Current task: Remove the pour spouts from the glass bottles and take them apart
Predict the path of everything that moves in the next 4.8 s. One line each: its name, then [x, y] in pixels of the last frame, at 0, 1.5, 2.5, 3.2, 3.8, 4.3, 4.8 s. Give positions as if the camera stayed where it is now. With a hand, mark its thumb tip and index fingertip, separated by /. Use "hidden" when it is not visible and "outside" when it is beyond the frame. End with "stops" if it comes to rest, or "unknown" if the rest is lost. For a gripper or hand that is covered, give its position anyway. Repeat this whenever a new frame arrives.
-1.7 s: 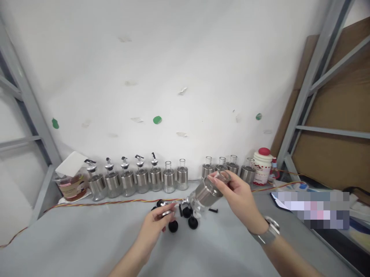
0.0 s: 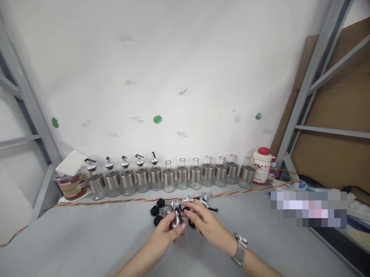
silver pour spout: [177, 219] [181, 234] [185, 248] [179, 229] [181, 225] [183, 228] [184, 229]
left hand: [187, 224]/[188, 217] [196, 258]/[182, 211] [196, 251]/[183, 209] [178, 232]/[174, 200] [180, 233]/[184, 216] [184, 234]/[185, 210] [186, 232]/[187, 228]
right hand: [188, 212]/[181, 205] [183, 243]/[180, 214] [200, 207]/[194, 215] [184, 225]/[187, 228] [188, 221]/[192, 225] [185, 215]/[192, 227] [188, 217]/[197, 225]

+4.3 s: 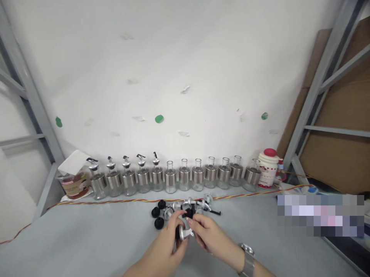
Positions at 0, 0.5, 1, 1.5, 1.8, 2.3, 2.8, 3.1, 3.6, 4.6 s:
silver pour spout: [184, 232] [186, 233] [187, 232] [187, 235] [185, 225] [181, 228] [183, 234] [184, 232] [163, 218] [188, 225]
left hand: [186, 239]/[187, 213] [187, 237]/[189, 233] [191, 234]/[189, 237] [188, 223]/[184, 233] [182, 214]/[187, 234] [178, 211]/[187, 229] [185, 235]/[183, 231] [183, 226]/[184, 237] [164, 204]/[170, 224] [189, 245]/[185, 210]
right hand: [187, 218]/[194, 231] [190, 220]/[200, 230] [190, 218]/[197, 228] [191, 212]/[195, 228] [191, 211]/[194, 225] [188, 215]/[189, 229] [187, 217]/[190, 234] [188, 215]/[192, 234] [206, 198]/[208, 218] [189, 215]/[193, 228]

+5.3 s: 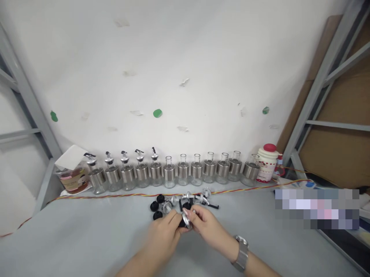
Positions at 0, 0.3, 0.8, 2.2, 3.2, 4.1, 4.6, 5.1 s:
silver pour spout: [186, 220] [189, 221] [187, 221] [182, 218] [183, 219] [179, 213] [194, 206] [189, 212]
right hand: [186, 209]/[193, 222] [187, 211]/[194, 221] [188, 206]/[193, 221] [185, 207]/[182, 223] [186, 207]/[186, 227] [188, 210]/[185, 218] [196, 201]/[198, 213] [190, 207]/[192, 214]

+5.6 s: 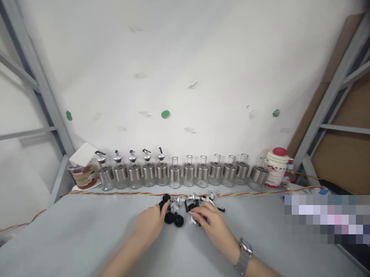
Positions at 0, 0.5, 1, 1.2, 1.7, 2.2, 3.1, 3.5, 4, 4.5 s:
glass bottle with steel sleeve: [162, 172] [162, 172] [162, 172] [162, 172] [162, 172] [162, 172] [159, 172] [174, 204] [176, 212] [173, 209]
silver pour spout: [195, 219] [193, 220] [188, 214] stops
silver pour spout with black lever: [161, 155] [161, 155] [161, 155] [161, 155] [161, 155] [161, 155] [163, 158] [209, 205] [210, 218] [204, 227]
right hand: [194, 212]/[190, 213] [195, 208]/[192, 205] [198, 213]/[194, 209] [189, 273]/[191, 243] [186, 240]/[189, 237] [178, 176]/[179, 178] [159, 163]/[163, 160] [195, 206]/[196, 197] [199, 220]/[203, 216] [199, 234]/[196, 214]

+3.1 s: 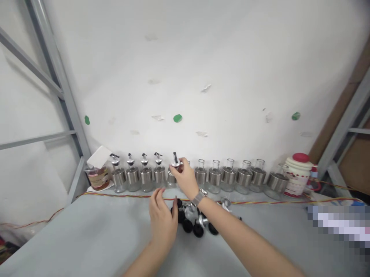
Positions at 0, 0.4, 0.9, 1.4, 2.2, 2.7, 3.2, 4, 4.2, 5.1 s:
glass bottle with steel sleeve: [173, 176] [190, 211] [192, 219] [188, 216] [187, 208] [163, 191] [166, 186] [166, 184] stops
silver pour spout with black lever: [176, 162] [229, 214] [229, 228] [223, 238] [226, 219] [235, 209] [227, 217] stops
left hand: [175, 199]/[165, 189] [181, 210]/[183, 196] [181, 216]/[188, 203] [175, 213]/[186, 200] [172, 204]/[181, 193] [167, 196]/[159, 187] [168, 191]/[158, 187] [169, 191]/[162, 185] [169, 192]/[160, 185] [169, 197]/[161, 185]
right hand: [172, 167]/[176, 164] [213, 215]/[213, 204] [218, 229]/[221, 225] [217, 244]/[214, 222] [217, 216]/[218, 225] [236, 203]/[231, 211] [225, 208]/[221, 220] [225, 209]/[223, 220] [224, 209]/[222, 220] [224, 209]/[220, 218]

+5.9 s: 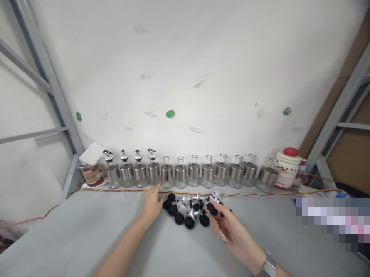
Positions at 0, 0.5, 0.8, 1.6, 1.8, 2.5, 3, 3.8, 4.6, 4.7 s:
silver pour spout with black lever: [213, 209] [202, 217] [198, 224] [193, 222] [194, 221] [195, 220] [195, 220] [196, 224] stops
left hand: [163, 193]/[163, 182] [197, 228]/[194, 217] [198, 231]/[194, 226] [187, 219]/[188, 224] [187, 218]/[188, 224] [189, 215]/[193, 220] [190, 215]/[191, 225] [190, 222]/[195, 229] [188, 228]/[194, 223] [187, 226]/[193, 222]
right hand: [213, 202]/[213, 215] [202, 212]/[203, 223] [202, 212]/[197, 228] [202, 226]/[196, 212] [202, 225]/[195, 217] [205, 223]/[199, 221] [202, 218]/[195, 220] [206, 224]/[198, 218] [203, 231]/[200, 216] [201, 228]/[199, 219]

